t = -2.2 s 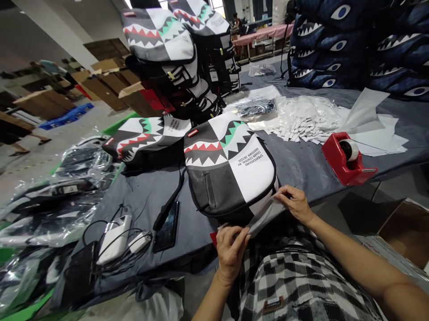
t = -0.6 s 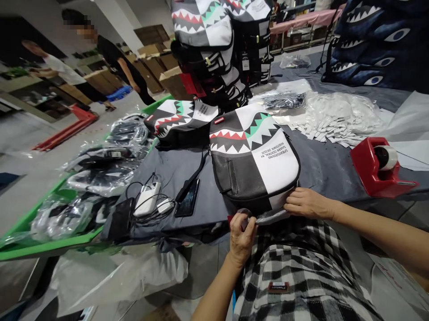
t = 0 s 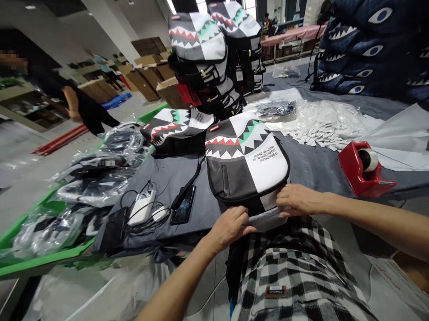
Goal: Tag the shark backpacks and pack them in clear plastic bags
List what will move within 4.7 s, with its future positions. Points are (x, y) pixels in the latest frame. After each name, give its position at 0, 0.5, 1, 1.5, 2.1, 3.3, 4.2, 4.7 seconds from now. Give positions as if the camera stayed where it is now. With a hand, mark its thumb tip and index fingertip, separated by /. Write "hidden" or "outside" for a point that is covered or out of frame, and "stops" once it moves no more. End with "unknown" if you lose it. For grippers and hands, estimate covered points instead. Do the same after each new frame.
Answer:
black and white shark backpack: (246, 166) (241, 146) (243, 150) (243, 159) (246, 162) (246, 162) (251, 161) (255, 161)
translucent white handle wrapping sheet: (264, 219) (253, 187) (261, 186) (262, 198) (265, 202) (275, 205) stops
left hand: (255, 225)/(248, 220) (241, 194)/(233, 193) (243, 192)/(250, 183) (238, 200)/(247, 197) (245, 206)/(251, 204) (264, 212)/(265, 210) (267, 216)/(264, 215) (259, 215)/(257, 213)
right hand: (276, 215)/(283, 209) (275, 177)/(283, 175) (277, 184)/(279, 189) (278, 194)/(279, 200) (280, 193)/(276, 199) (286, 198)/(286, 201) (288, 187)/(289, 198) (282, 181)/(287, 188)

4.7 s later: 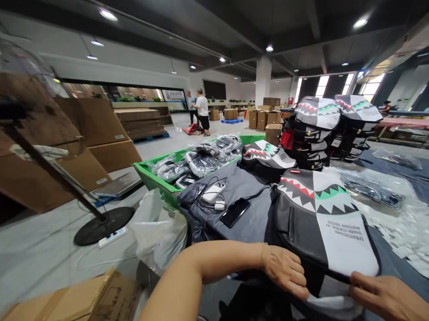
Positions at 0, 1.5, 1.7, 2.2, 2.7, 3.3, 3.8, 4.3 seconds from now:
black and white shark backpack: (322, 230) (314, 224) (314, 222) (314, 223) (312, 223) (313, 221) (319, 225) (323, 229)
translucent white handle wrapping sheet: (332, 305) (316, 311) (338, 318) (342, 312) (324, 317) (309, 301) (343, 318) outside
left hand: (300, 296)/(295, 290) (301, 320)/(307, 320) (329, 311)/(317, 314) outside (316, 320)/(311, 311) (287, 276)/(290, 281) (333, 310)/outside outside
right hand: (352, 283)/(357, 300) outside outside (362, 299)/(356, 312) (318, 315)/(319, 298) (326, 311)/(320, 292) (336, 320)/(327, 291) outside

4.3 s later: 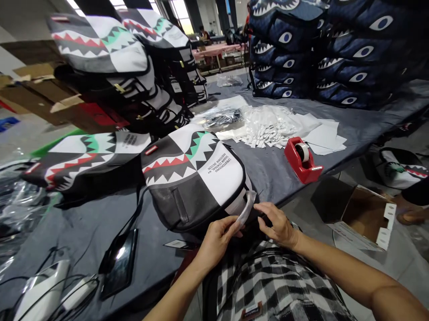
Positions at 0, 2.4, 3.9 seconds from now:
black and white shark backpack: (196, 181) (205, 174) (199, 176)
left hand: (242, 221)/(245, 225) (253, 240)/(240, 218) (239, 221)/(243, 213)
right hand: (258, 218)/(252, 202) (262, 224)/(258, 228) (243, 223)/(242, 225)

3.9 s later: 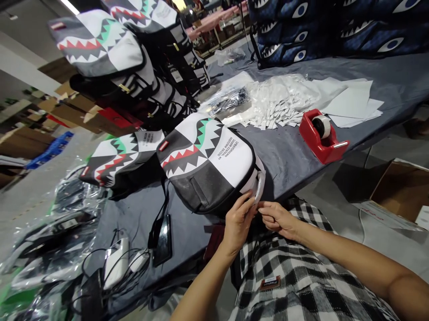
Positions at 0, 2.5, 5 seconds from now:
black and white shark backpack: (209, 165) (218, 164) (197, 172)
translucent white handle wrapping sheet: (259, 187) (251, 203) hidden
left hand: (253, 206)/(257, 198) (224, 212)/(228, 221) unknown
right hand: (258, 208)/(258, 210) (264, 194)/(264, 188) (344, 117)/(346, 121)

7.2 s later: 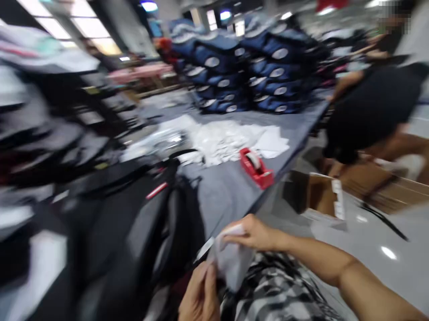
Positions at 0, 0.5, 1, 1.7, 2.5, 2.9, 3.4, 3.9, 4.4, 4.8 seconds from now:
translucent white wrapping sheet: (231, 257) (239, 265) (240, 277) (240, 240) (173, 274) (170, 276) (183, 261) (174, 273) (173, 274) (175, 277)
dark red hang tag with barcode: (204, 250) (204, 265) (216, 261) (224, 277) (212, 259) (210, 259) (208, 256) (206, 258) (207, 257) (205, 260)
right hand: (222, 243)/(218, 242) (220, 270)/(216, 278) (237, 279)/(234, 280) (199, 261)/(213, 253) (177, 265)/(186, 259) (179, 261)/(188, 256) (177, 262)/(188, 256) (175, 263)/(187, 257) (177, 262)/(187, 258) (174, 266)/(186, 259)

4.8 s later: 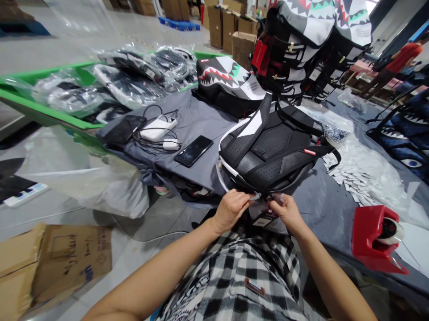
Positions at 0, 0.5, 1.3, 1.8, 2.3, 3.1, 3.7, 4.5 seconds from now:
translucent white wrapping sheet: (263, 206) (264, 208) (271, 216) (267, 209) (261, 214) (263, 207) (262, 209) (273, 216)
dark red hang tag with barcode: (264, 218) (264, 220) (267, 223) (271, 225) (261, 225) hidden hidden (266, 225)
left hand: (252, 201)/(253, 199) (247, 205)/(249, 199) (265, 199)/(263, 198) (264, 199)/(261, 196) (262, 200)/(263, 202) (263, 202)/(260, 202) (268, 207)/(266, 204) (274, 205)/(267, 200)
right hand: (268, 201)/(271, 206) (268, 200)/(271, 206) (276, 196)/(277, 206) (276, 195)/(276, 199) (267, 204)/(264, 200) (269, 196)/(268, 203) (266, 206)/(264, 204) (283, 203)/(282, 205)

